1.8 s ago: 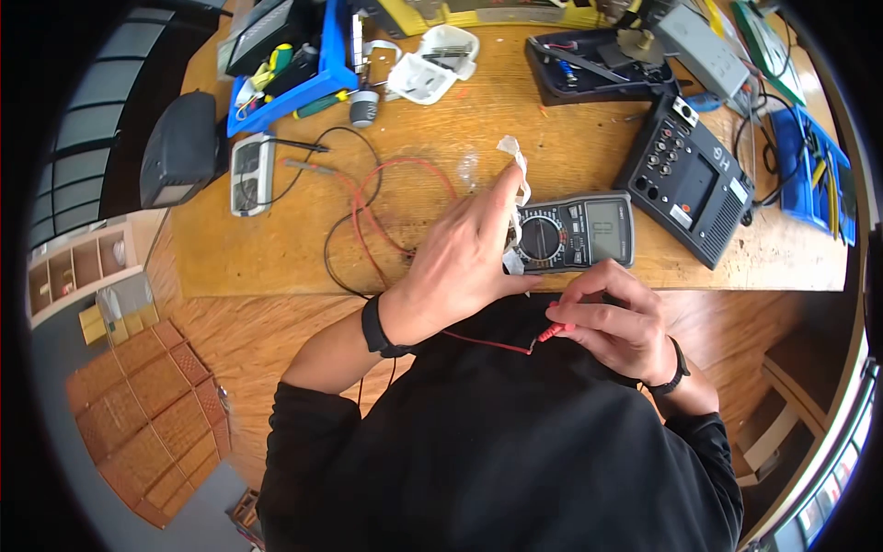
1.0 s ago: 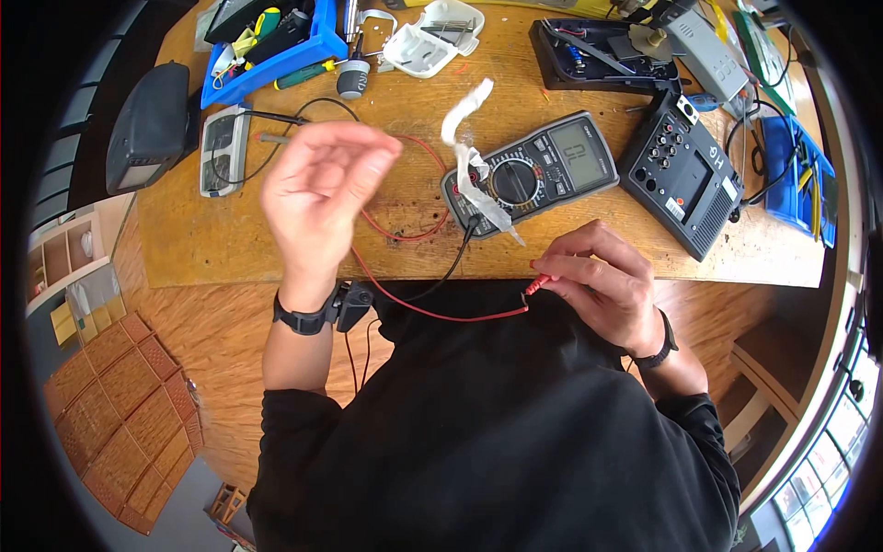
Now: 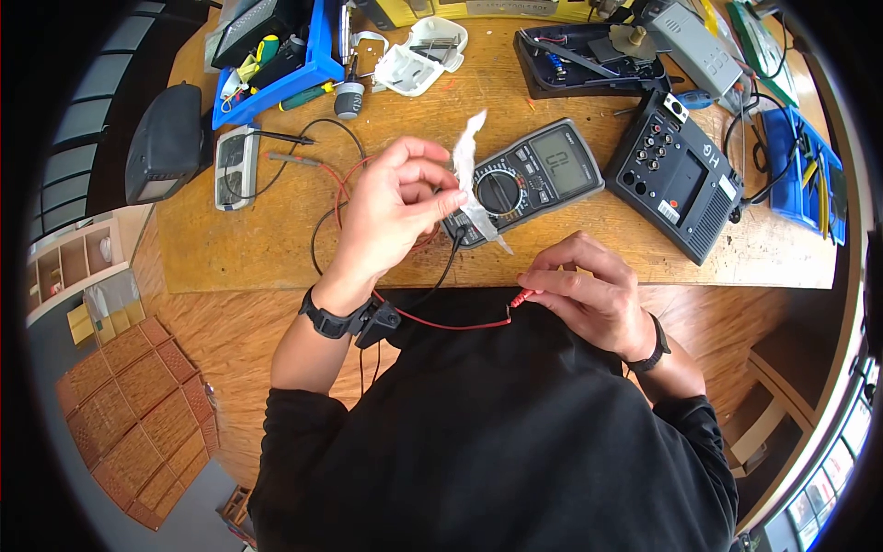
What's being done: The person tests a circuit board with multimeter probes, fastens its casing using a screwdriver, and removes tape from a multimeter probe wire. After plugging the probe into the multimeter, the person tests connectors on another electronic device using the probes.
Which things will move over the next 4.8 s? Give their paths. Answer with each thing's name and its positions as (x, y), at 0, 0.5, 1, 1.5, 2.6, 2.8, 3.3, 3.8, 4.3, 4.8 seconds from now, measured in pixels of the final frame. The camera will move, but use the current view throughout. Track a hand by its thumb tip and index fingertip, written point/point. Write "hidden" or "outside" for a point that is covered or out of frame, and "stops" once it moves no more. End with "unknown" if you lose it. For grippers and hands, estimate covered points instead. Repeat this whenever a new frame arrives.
strip of white tape: (465, 177) (511, 224) (455, 123) (444, 115) (446, 109) (445, 109) (446, 110) (451, 106) (446, 104) (438, 117)
red test lead with probe: (393, 306) (422, 312) (393, 298) (382, 294) (373, 290) (375, 289) (374, 291) (378, 293) (376, 296) (378, 301)
left hand: (465, 195)/(444, 160) (481, 257)/(475, 217) (447, 98)/(454, 85) (423, 93)/(430, 84) (439, 143)/(438, 134) (438, 152)/(439, 142) (440, 145)/(440, 129) (447, 141)/(443, 123) (440, 135)/(440, 126) (439, 155)/(436, 142)
right hand: (528, 299)/(525, 282) (544, 255)/(543, 240) (552, 265)/(548, 249) (541, 269)/(535, 253) (527, 235)/(522, 215) (526, 236)/(521, 216) (525, 236)/(521, 216) (523, 250)/(517, 232) (514, 265)/(507, 248) (512, 254)/(501, 233)

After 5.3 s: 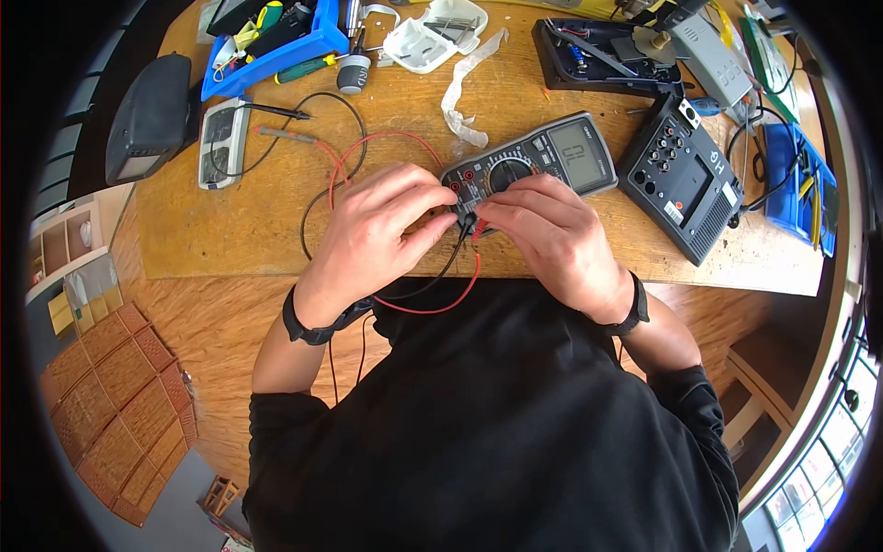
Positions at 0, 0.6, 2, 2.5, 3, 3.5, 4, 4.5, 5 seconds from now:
red test lead with probe: (386, 304) (389, 305) (338, 229) (272, 290) (401, 139) (425, 122) (493, 30) (525, 65) (507, 110)
black test lead with probe: (279, 110) (279, 110) (255, 114) (189, 127) (507, 108) (527, 107) (597, 35) (608, 46) (627, 79)
left hand: (448, 218)/(447, 200) (444, 213)/(446, 196) (285, 145)/(267, 157) (171, 253)/(158, 228) (384, 163)/(371, 133) (415, 139)/(406, 116) (470, 54)/(461, 24) (489, 83)/(490, 53) (505, 148)/(498, 110)
right hand: (513, 236)/(489, 207) (497, 234)/(500, 209) (284, 115)/(277, 117) (221, 129)/(214, 119) (493, 119)/(494, 98) (523, 115)/(521, 95) (605, 56)/(596, 26) (604, 56)/(583, 42) (580, 75)/(574, 72)

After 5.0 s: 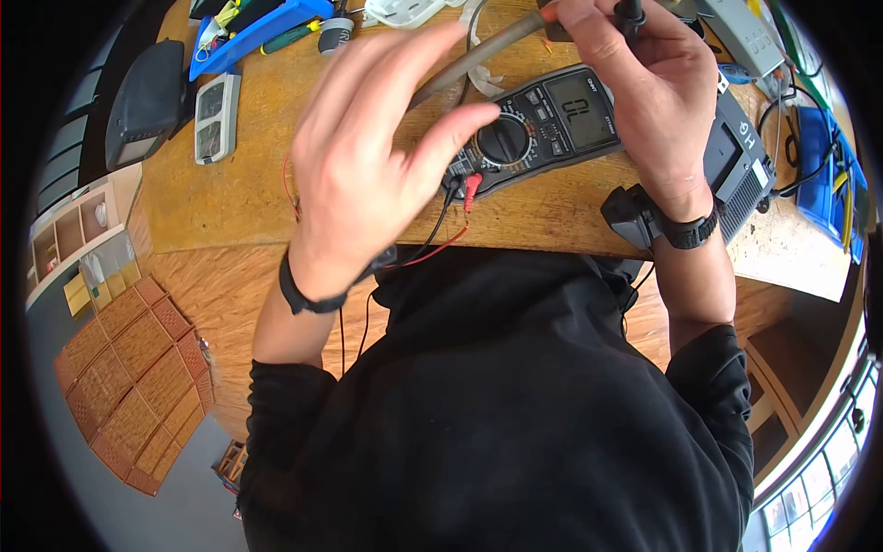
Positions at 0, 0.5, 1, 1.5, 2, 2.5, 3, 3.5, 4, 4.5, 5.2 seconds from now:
red test lead with probe: (480, 54) (358, 154) (364, 158) (375, 159) (380, 161) (386, 156) (542, 65) (540, 17) (535, 17) (553, 25) (539, 32)
black test lead with probe: (628, 14) (625, 31) (401, 197) (409, 193) (410, 195) (641, 35) (687, 26) outside (442, 256) stops
left hand: (476, 97)/(458, 51) (462, 235)/(447, 226) (457, 225)/(450, 218) (457, 218)/(451, 214) (453, 227)/(449, 219) (455, 225)/(451, 218) (481, 189)/(456, 154) (522, 39)/(512, 16) (527, 45)/(512, 12) (547, 51)/(530, 18) (529, 58)/(519, 22)
right hand: (567, 10)/(561, 7) (572, 3)/(564, 11) (575, 7)/(568, 15) (554, 16)/(560, 17) (581, 5)/(581, 5) (577, 7)/outside (626, 3)/outside outside (622, 1)/(591, 28) (622, 1)/(609, 39) (611, 1)/(589, 26)

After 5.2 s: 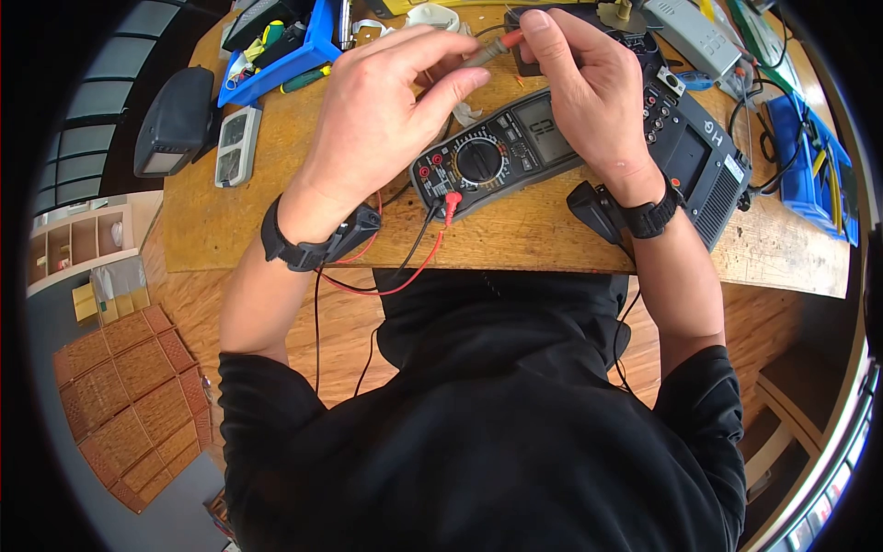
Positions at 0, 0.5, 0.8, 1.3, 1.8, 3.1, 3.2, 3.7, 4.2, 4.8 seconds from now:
red test lead with probe: (486, 54) (398, 122) (398, 135) (400, 133) (461, 73) (375, 201) (374, 202) (374, 201) (451, 91) (444, 102)
black test lead with probe: (414, 247) (451, 112) (450, 118) (449, 122) (445, 127) (396, 198) (394, 199) (395, 198) (412, 249) (414, 246)
left hand: (480, 75)/(471, 48) (462, 205)/(445, 193) (456, 204)/(441, 195) (448, 190)/(442, 180) (439, 101)/(430, 87) (479, 61)/(472, 67) (478, 64)/(471, 69) (476, 70)/(466, 60) (439, 178)/(444, 164) (437, 200)/(451, 196)
right hand: (534, 16)/(528, 44) (529, 17)/(537, 54) (520, 21)/(532, 56) (520, 21)/(527, 54) (518, 23)/(523, 56) (525, 19)/(517, 53) (522, 19)/(516, 53) (521, 22)/(520, 54) (518, 26)/(505, 51) (519, 22)/(511, 53)

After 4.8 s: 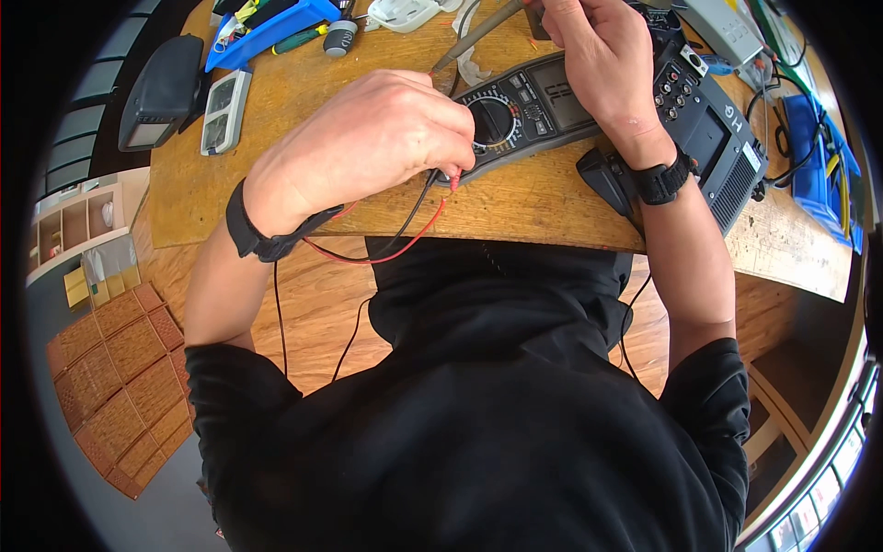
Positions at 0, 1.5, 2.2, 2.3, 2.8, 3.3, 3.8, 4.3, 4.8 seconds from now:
red test lead with probe: (455, 52) (495, 21) (420, 80) stops
black test lead with probe: (414, 211) (412, 212) (456, 83) (455, 83) (455, 85) (432, 170) (431, 172) (432, 172) (421, 168)
left hand: (441, 161)/(457, 157) (486, 34)/(481, 37) (474, 164)/(440, 145) (470, 175)/(441, 157) (454, 163)/(446, 147) (430, 156)/(434, 143) (408, 198)/(427, 153) (408, 206)/(430, 155) (400, 181)/(434, 153)

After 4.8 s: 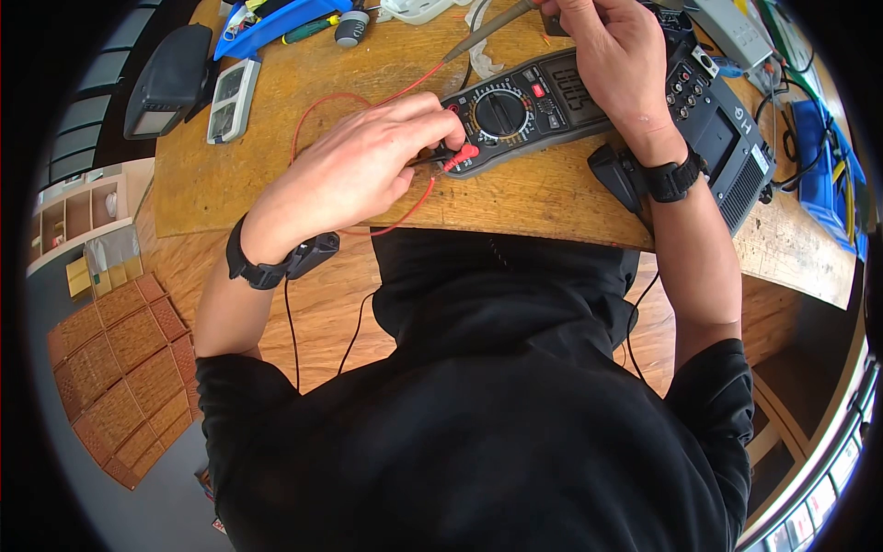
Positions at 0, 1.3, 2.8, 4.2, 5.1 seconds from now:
black test lead with probe: (433, 157) (467, 76) stops
left hand: (411, 171)/(445, 143) (464, 154)/(459, 140) (465, 159)/(462, 131) (464, 157)/(462, 139) (463, 149)/(462, 141)
right hand: outside/(559, 10) outside/(543, 8) stops

